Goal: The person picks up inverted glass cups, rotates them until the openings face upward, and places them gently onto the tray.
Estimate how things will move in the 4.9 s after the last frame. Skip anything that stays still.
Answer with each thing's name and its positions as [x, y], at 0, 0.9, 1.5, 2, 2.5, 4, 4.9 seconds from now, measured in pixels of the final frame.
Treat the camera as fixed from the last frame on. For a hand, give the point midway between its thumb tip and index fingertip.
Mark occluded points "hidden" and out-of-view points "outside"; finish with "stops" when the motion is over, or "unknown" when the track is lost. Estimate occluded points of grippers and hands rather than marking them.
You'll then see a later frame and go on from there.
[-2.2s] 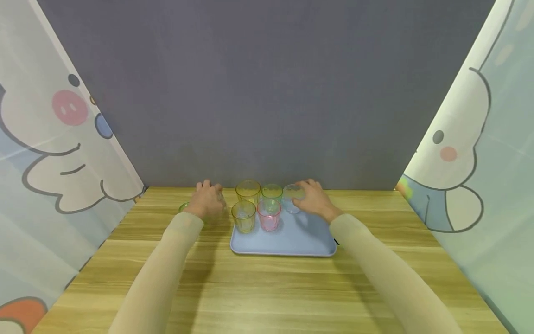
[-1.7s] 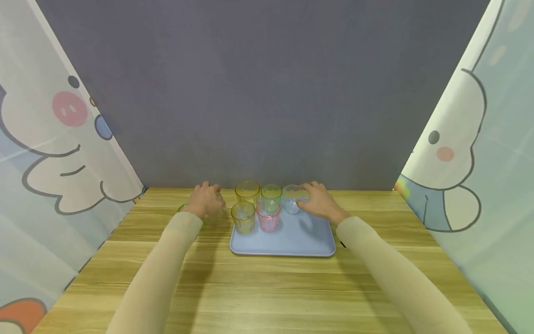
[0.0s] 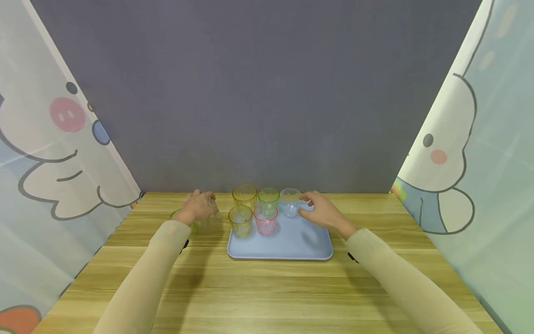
tall clear glass cup: [210, 212] [211, 207] [214, 202] [214, 196] [224, 195] [253, 210] [267, 222]
left hand: [212, 206] [210, 201] [206, 199] [205, 197] [213, 199] [238, 212] [250, 220]
right hand: [299, 206] [297, 209] [290, 212] [286, 211] [282, 209] stops

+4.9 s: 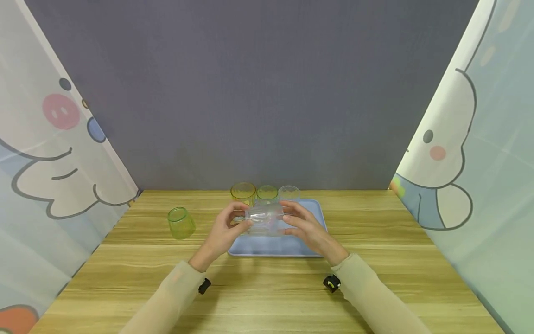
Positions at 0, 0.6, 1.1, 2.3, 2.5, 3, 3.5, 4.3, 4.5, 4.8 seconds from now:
tall clear glass cup: [265, 220] [273, 223] [276, 222] [291, 221] [293, 221] [299, 217] [304, 215] [308, 212] stops
left hand: [249, 218] [256, 220] [257, 220] [235, 222] [230, 220] [216, 218] [206, 212] [193, 212] [188, 211] [186, 213]
right hand: [280, 211] [284, 214] [287, 213] [298, 214] [299, 213] [301, 211] [303, 210] stops

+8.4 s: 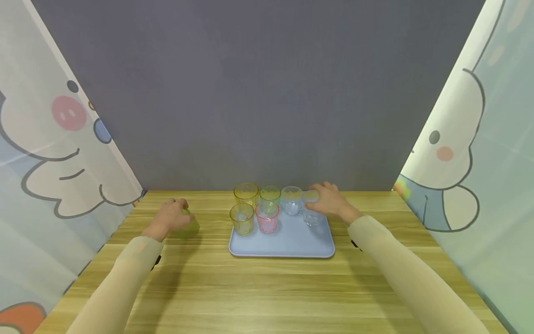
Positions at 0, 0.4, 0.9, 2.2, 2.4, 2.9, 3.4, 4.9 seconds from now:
green glass cup: [189, 224] [193, 223] [198, 222] [203, 214] [203, 212] [207, 206] [214, 203] [229, 208]
left hand: [185, 214] [188, 214] [192, 214] [193, 206] [193, 204] [195, 199] [198, 194] [212, 201]
right hand: [308, 198] [311, 199] [313, 202] [311, 204] [310, 204] [308, 204] [302, 206] [295, 210]

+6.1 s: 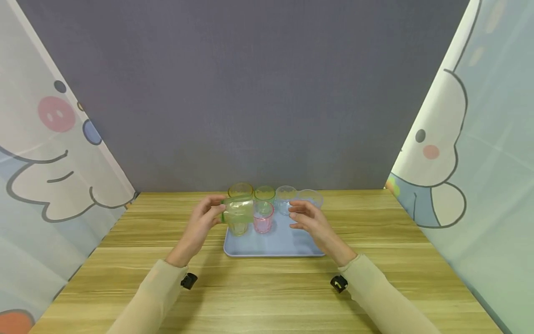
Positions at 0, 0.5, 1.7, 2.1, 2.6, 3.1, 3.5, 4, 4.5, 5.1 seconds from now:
green glass cup: [238, 210] [245, 213] [259, 221] [264, 224] [268, 223] [272, 223] [276, 223] [277, 222] [279, 220] [285, 217]
left hand: [221, 204] [230, 207] [246, 215] [250, 217] [255, 217] [258, 215] [263, 217] [262, 216] [258, 217] [258, 229]

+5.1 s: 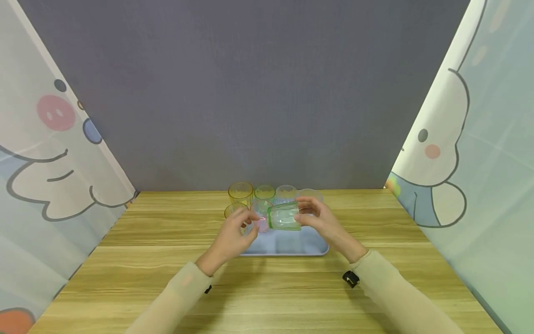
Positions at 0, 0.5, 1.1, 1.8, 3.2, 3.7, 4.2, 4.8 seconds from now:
left hand: [258, 229] [255, 237] [256, 250] [253, 259] [255, 261] stops
right hand: [296, 211] [298, 208] [297, 208] [293, 211] [287, 213] [284, 214] [281, 213] [279, 216]

